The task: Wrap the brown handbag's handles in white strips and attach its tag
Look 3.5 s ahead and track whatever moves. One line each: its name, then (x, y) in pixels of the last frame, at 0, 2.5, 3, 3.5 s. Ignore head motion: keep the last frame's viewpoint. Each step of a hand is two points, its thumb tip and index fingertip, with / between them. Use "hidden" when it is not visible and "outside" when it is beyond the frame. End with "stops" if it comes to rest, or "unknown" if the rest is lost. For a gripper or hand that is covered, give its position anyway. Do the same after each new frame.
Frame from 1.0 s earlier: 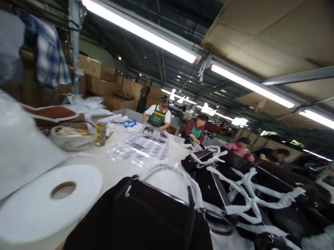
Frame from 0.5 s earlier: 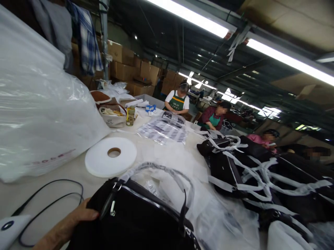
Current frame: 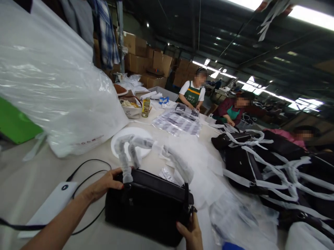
dark brown handbag: (149, 207) (148, 223) (155, 212) (156, 214)
left hand: (124, 185)/(133, 168) (124, 197)/(127, 176) (149, 163)/(144, 165) (145, 164)/(143, 160)
right hand: (180, 224)/(189, 203) outside/(189, 223) unknown

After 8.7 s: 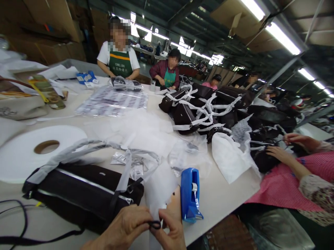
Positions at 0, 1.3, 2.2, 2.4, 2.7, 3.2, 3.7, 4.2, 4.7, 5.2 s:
dark brown handbag: (83, 196) (83, 195) (80, 193) (82, 193) (79, 196) (84, 202) (87, 205) (93, 207) stops
white wrapping strip: (157, 214) (159, 218) (154, 220) (147, 219) (141, 219) (144, 223) (152, 223) (157, 216) (156, 217) (156, 220)
left hand: (152, 224)/(156, 231) (147, 219)/(149, 227) (134, 223)/(134, 228) (133, 221)/(135, 227) (117, 234)/(129, 226) (133, 221)/(140, 224) (131, 216)/(137, 222) (141, 220)/(146, 217) (138, 216)/(143, 218) (135, 218)/(139, 221)
right hand: (151, 227)/(151, 215) (164, 227)/(160, 217) (155, 232)/(152, 222) (146, 230)/(142, 221) (142, 226)/(138, 217) (140, 231)/(135, 221) (138, 216)/(139, 217) (139, 212)/(141, 204) (139, 214)/(142, 214) (138, 216)/(140, 217)

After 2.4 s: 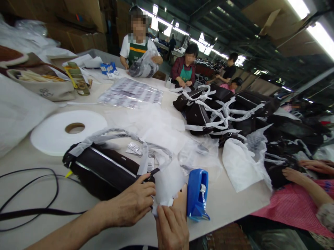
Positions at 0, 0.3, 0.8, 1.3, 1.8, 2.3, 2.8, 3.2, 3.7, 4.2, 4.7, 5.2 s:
dark brown handbag: (109, 172) (108, 175) (108, 181) (111, 183) (117, 186) (118, 185) (117, 186) (117, 188) (116, 189) (118, 187) (117, 189) (115, 189)
white wrapping strip: (159, 207) (153, 206) (156, 210) (164, 212) (168, 206) (167, 207) (167, 210) (167, 211) (168, 209) (168, 210) (167, 207) (167, 204)
left hand: (150, 206)/(151, 211) (138, 213)/(148, 209) (152, 205)/(155, 210) (150, 201)/(153, 207) (159, 206)/(161, 205) (156, 202)/(158, 205) (154, 203)/(154, 207) (154, 208)/(157, 208) (155, 206)/(156, 208) (156, 202)/(158, 204) (155, 202)/(158, 203) (156, 204)/(157, 209)
right hand: (161, 216)/(158, 207) (157, 211)/(154, 203) (155, 216)/(151, 206) (155, 202)/(154, 203) (155, 198)/(156, 193) (156, 201)/(157, 201) (154, 202)/(154, 203) (155, 200)/(158, 203) (153, 203)/(153, 202) (156, 201)/(157, 203) (154, 200)/(158, 200) (155, 199)/(158, 199)

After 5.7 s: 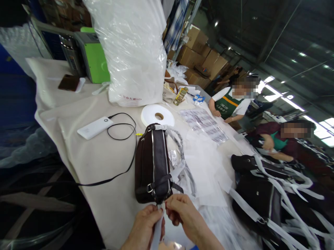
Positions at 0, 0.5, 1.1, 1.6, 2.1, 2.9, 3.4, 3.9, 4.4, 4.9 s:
white wrapping strip: (158, 228) (155, 231) (155, 228) (156, 222) (156, 215) (149, 229) (148, 231) (153, 221) (160, 210) (158, 213)
piece of clear tape: hidden hidden hidden hidden hidden outside outside (165, 246) (161, 209) (159, 211)
left hand: (166, 207)/(160, 215) (165, 208)/(161, 219) (161, 209)/(159, 219) (161, 214)/(161, 214) (159, 209)/(157, 217) (165, 215)/(159, 213) (165, 217)/(159, 214) (162, 210)/(158, 219) (161, 209)/(163, 218) (159, 213)/(163, 218)
right hand: (168, 206)/(167, 209) (162, 207)/(164, 211) (159, 204)/(162, 209) (159, 205)/(161, 210) (162, 207)/(162, 211) outside unknown

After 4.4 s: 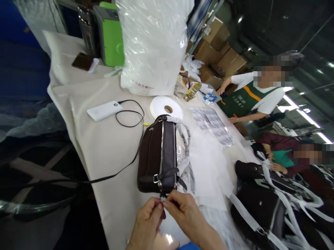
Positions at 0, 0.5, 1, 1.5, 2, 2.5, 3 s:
white wrapping strip: (162, 202) (161, 205) (160, 206) (157, 207) (149, 228) (150, 228) (153, 225)
left hand: (164, 201)/(164, 210) (162, 205)/(165, 211) (160, 203)/(161, 209) (158, 207)/(161, 200) (162, 205)/(160, 206) (159, 206)/(161, 209) (160, 204)/(161, 213)
right hand: (166, 201)/(167, 212) (163, 199)/(168, 206) (161, 200)/(166, 206) (162, 200)/(166, 205) (170, 207)/(166, 207) (165, 202)/(167, 203) (158, 202)/(161, 200)

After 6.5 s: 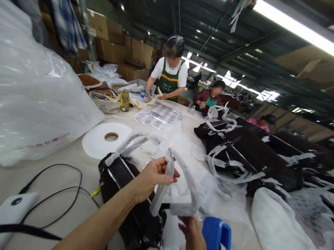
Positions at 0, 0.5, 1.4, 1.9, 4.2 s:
dark brown handbag: (130, 201) (134, 229) (128, 222) (130, 198) (131, 197)
left hand: (175, 180)/(178, 165) (134, 130)/(148, 130) (189, 178)/(182, 178) (128, 181)/(132, 178) (95, 204)/(95, 196)

